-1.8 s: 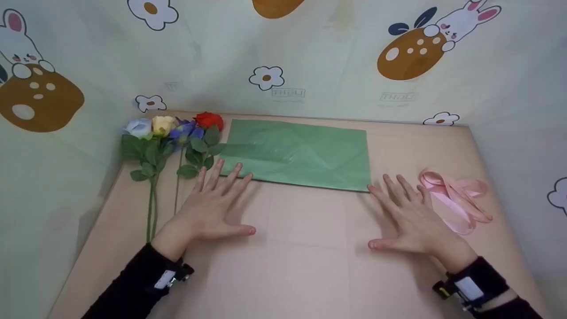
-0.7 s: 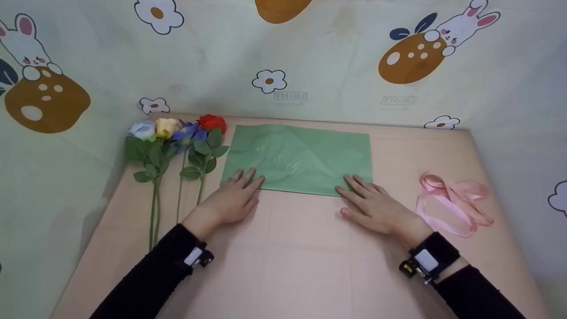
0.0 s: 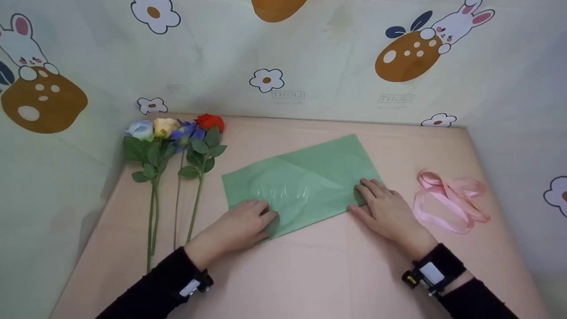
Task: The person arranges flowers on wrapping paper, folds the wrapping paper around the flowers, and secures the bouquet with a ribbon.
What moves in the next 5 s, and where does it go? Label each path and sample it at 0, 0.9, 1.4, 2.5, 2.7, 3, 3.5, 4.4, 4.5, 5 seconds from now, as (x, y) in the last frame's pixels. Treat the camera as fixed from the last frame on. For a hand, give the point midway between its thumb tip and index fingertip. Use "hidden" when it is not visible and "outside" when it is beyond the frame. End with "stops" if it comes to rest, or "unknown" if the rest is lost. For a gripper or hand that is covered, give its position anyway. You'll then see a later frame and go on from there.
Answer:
green and yellow wrapping paper: (304, 187) (302, 194) (302, 195) (304, 211) (301, 211) (299, 209) (295, 211) (293, 211) (293, 211) (287, 212)
left hand: (269, 227) (304, 243) (317, 259) (300, 252) (299, 250) (293, 240) (256, 211) (255, 200) stops
right hand: (350, 199) (319, 220) (328, 210) (325, 224) (322, 231) (325, 232) (321, 232) (326, 230) (326, 230) (321, 232)

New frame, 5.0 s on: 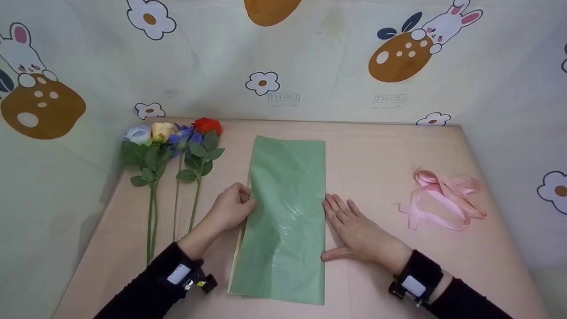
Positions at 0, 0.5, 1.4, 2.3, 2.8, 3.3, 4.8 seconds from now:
green and yellow wrapping paper: (285, 213) (285, 211) (298, 214) (312, 212) (322, 212) (321, 211) (310, 227)
left hand: (250, 201) (262, 191) (300, 192) (310, 210) (283, 212) (274, 211) (272, 228)
right hand: (319, 232) (315, 225) (312, 201) (346, 198) (382, 203) (389, 203) (343, 232)

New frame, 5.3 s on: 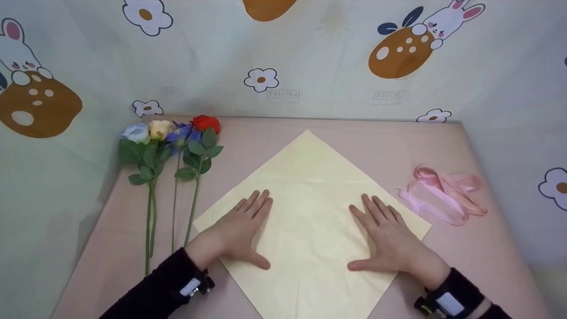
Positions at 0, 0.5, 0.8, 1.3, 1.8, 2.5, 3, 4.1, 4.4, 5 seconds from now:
red rose: (199, 164) (199, 164) (199, 164) (199, 164) (199, 164) (199, 164) (199, 164) (267, 160) (292, 165) (305, 168)

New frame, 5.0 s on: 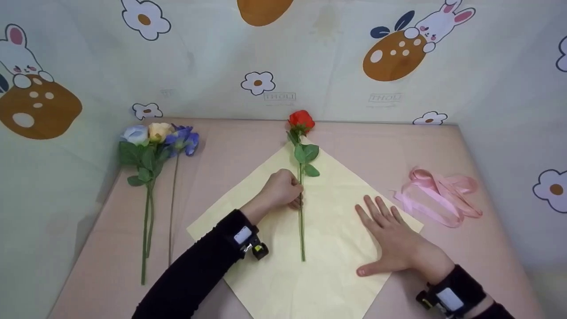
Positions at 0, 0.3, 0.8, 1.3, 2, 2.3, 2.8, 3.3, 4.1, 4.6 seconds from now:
blue-purple iris: (175, 171) (175, 171) (175, 171) (175, 171) (175, 171) (175, 171) (175, 171) (177, 167) (180, 155) (235, 152)
left hand: (297, 195) (294, 195) (297, 194) (297, 194) (236, 158) (192, 168) (172, 188) (173, 194) (181, 176) (239, 161)

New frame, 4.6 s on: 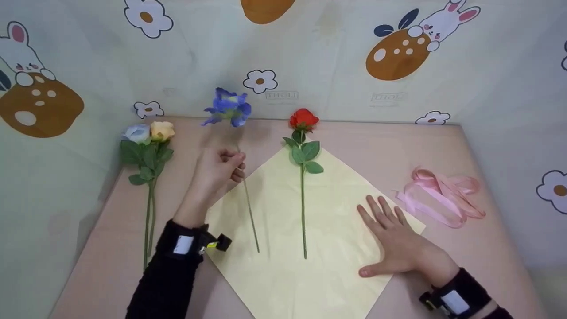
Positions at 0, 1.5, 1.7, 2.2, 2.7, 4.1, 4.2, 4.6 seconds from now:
blue-purple iris: (238, 151) (287, 155) (288, 157) (288, 158) (289, 158) (280, 159) stops
left hand: (240, 160) (294, 172) (294, 175) (294, 179) (294, 183) (247, 170) (226, 169) (159, 187)

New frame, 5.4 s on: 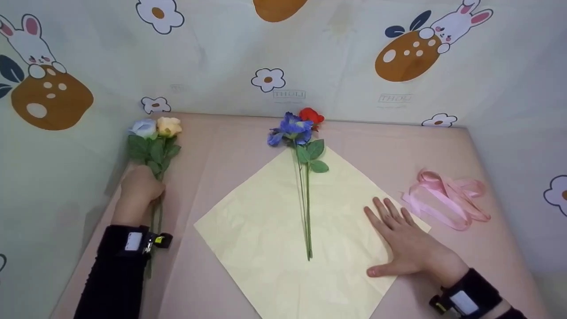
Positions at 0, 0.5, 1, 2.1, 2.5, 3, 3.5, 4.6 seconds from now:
pale blue rose: (151, 160) (156, 147) (258, 152) (320, 157) (331, 167) (327, 162) (321, 159) (319, 168)
left hand: (154, 192) (161, 163) (256, 169) (316, 176) (314, 185) (317, 183) (314, 179) (289, 176)

